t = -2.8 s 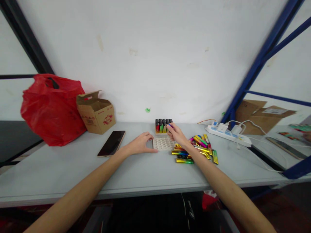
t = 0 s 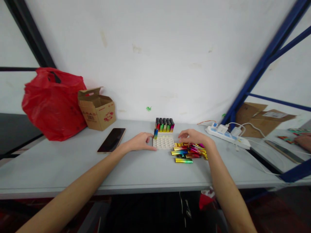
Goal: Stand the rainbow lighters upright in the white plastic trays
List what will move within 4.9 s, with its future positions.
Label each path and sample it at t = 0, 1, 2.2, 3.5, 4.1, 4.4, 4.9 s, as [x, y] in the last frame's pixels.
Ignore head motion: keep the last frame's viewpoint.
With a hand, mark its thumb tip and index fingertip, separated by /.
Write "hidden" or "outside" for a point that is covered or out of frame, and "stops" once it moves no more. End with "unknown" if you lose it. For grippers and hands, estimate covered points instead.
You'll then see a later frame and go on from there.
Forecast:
red and gold lighter: hidden [181, 126] [170, 127] [164, 138] [158, 136] stops
right hand: [180, 141]/[179, 139] [182, 125]/[180, 118] [168, 126]/[166, 125] [160, 132]/[164, 137] [156, 136]/[159, 137] [156, 135]/[160, 136] [187, 138]/[180, 133]

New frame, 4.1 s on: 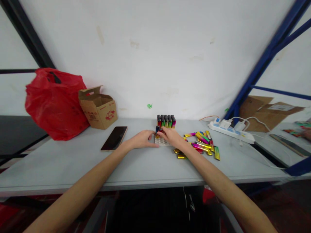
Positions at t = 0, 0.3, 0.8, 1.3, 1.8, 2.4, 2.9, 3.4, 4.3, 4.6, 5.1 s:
magenta and gold lighter: [190, 135] [190, 135] [188, 134] [187, 134] [184, 120] [172, 126] [172, 129] [163, 135] [158, 136] stops
right hand: [157, 133]/[161, 134] [158, 132]/[162, 133] [189, 134]/[182, 129] [188, 136]/[184, 133] [180, 120]/[181, 116] [167, 124]/[168, 129] [167, 127]/[171, 134] [162, 130]/[167, 134] [157, 136]/[161, 136] [165, 129]/[168, 132] [197, 137]/[194, 129]

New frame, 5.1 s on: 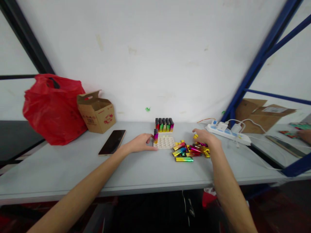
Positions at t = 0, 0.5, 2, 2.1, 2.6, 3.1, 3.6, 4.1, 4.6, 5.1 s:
green and gold lighter: [196, 137] [190, 136] [171, 127] [171, 128] [169, 129] [160, 139] [156, 141] stops
right hand: [196, 140]/[192, 132] [190, 136]/[189, 135] [168, 124]/[170, 130] [167, 125]/[171, 132] [165, 128]/[169, 134] [158, 135]/[164, 140] [156, 139]/[159, 140] [156, 140]/[158, 139] [168, 133]/[171, 135] [186, 135]/[186, 133]

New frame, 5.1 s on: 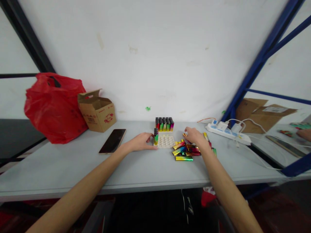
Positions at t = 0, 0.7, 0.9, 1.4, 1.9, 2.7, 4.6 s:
magenta and gold lighter: [186, 135] [174, 124] [172, 125] [170, 132] [170, 132] [156, 141] [153, 141]
blue and gold lighter: [193, 136] [193, 136] [193, 136] [193, 136] [193, 136] [193, 136] [170, 126]
right hand: [186, 135]/[185, 132] [171, 125]/[172, 127] [169, 125]/[170, 129] [168, 124]/[172, 135] [169, 124]/[167, 131] [155, 141]/[159, 140] [167, 125]/[166, 128]

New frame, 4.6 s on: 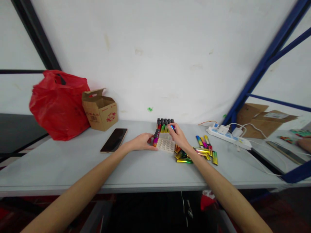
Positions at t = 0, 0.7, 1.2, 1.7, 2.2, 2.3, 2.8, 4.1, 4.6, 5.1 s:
blue and gold lighter: [173, 127] [173, 131] [172, 130] [163, 135] stops
red and gold lighter: hidden hidden hidden hidden hidden hidden hidden [181, 130] [177, 128] [174, 133]
right hand: [169, 126]/[168, 129] [168, 129]/[172, 136] [168, 129]/[169, 132] [163, 133]/[166, 138] [162, 140]/[163, 140] [164, 137]/[165, 138] [181, 149]/[176, 142] [178, 126]/[181, 128] [173, 127]/[174, 131] [172, 126]/[176, 136]

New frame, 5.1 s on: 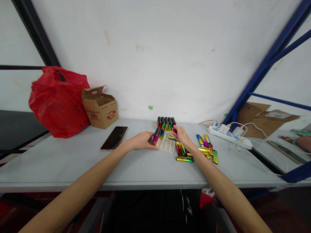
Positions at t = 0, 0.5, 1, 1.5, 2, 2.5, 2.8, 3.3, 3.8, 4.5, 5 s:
red and gold lighter: [175, 131] [170, 134] [165, 137] [161, 135] stops
blue and gold lighter: [173, 138] [173, 138] [173, 138] [173, 138] [173, 138] [176, 136] [177, 131] [179, 129] [180, 126] [180, 126] [170, 136]

